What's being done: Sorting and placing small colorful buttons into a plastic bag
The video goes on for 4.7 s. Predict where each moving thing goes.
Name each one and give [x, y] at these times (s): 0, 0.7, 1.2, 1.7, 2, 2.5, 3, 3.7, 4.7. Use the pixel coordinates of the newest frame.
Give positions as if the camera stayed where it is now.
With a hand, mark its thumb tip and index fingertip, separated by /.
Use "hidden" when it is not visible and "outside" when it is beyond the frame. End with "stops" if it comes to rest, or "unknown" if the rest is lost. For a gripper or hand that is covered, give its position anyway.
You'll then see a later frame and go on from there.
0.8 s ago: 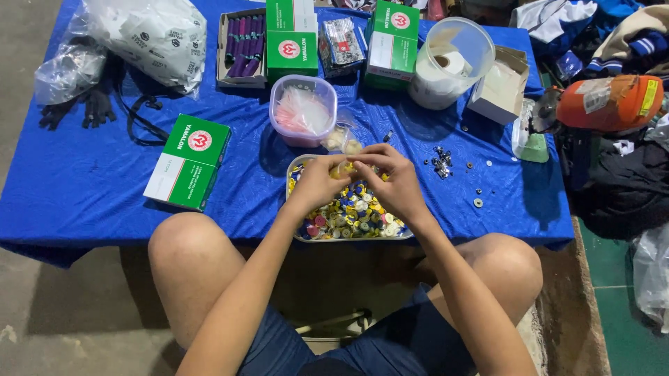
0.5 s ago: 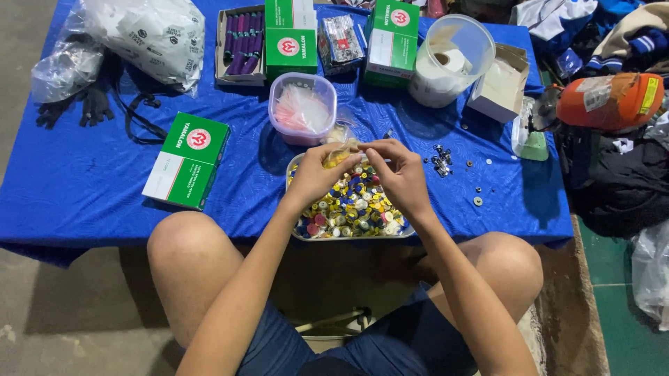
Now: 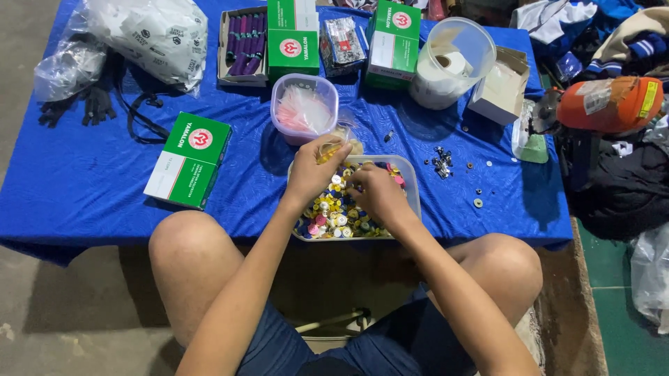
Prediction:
small clear plastic bag of yellow buttons: [330, 150] [336, 182] [337, 183] [333, 174] [336, 179] [334, 175] [332, 170] [330, 163] [329, 156]
small yellow button: hidden hidden hidden hidden hidden hidden [346, 174] [359, 155] hidden
left hand: [353, 146]/[349, 144] [336, 188]/[337, 174] [333, 188]/[333, 175] [335, 178]/[336, 170] [333, 183]/[336, 174] [336, 181]/[338, 176] [346, 175]/[347, 172] [350, 164]/[347, 161] [353, 154]/[342, 161]
right hand: [352, 190]/[348, 182] [357, 182]/[356, 175] [349, 191]/[351, 190] [347, 193]/[345, 191] [345, 192]/[342, 190] [341, 185]/[339, 181] [348, 180]/[346, 171] [361, 157]/[362, 149] [352, 177]/[346, 173]

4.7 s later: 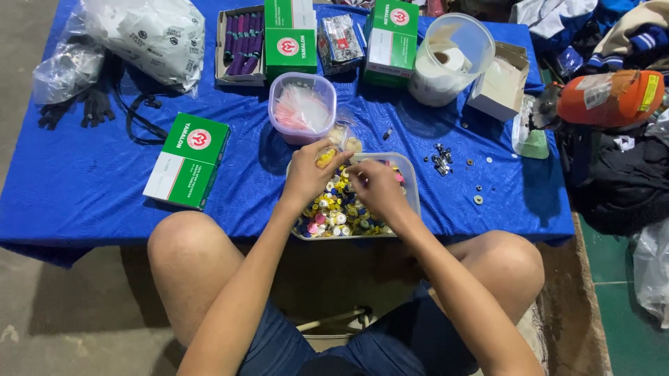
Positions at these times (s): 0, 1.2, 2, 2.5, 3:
small clear plastic bag of yellow buttons: [327, 156] [327, 167] [327, 171] [332, 167] [337, 167]
left hand: [351, 153]/[341, 160] [346, 169]/[344, 166] [338, 171]/[335, 169] [350, 167]/[348, 166] [349, 171]/[347, 163]
right hand: [351, 176]/[345, 172] [344, 176]/[341, 174] [343, 194]/[342, 190] [352, 168]/[348, 163] [354, 163]/[351, 156]

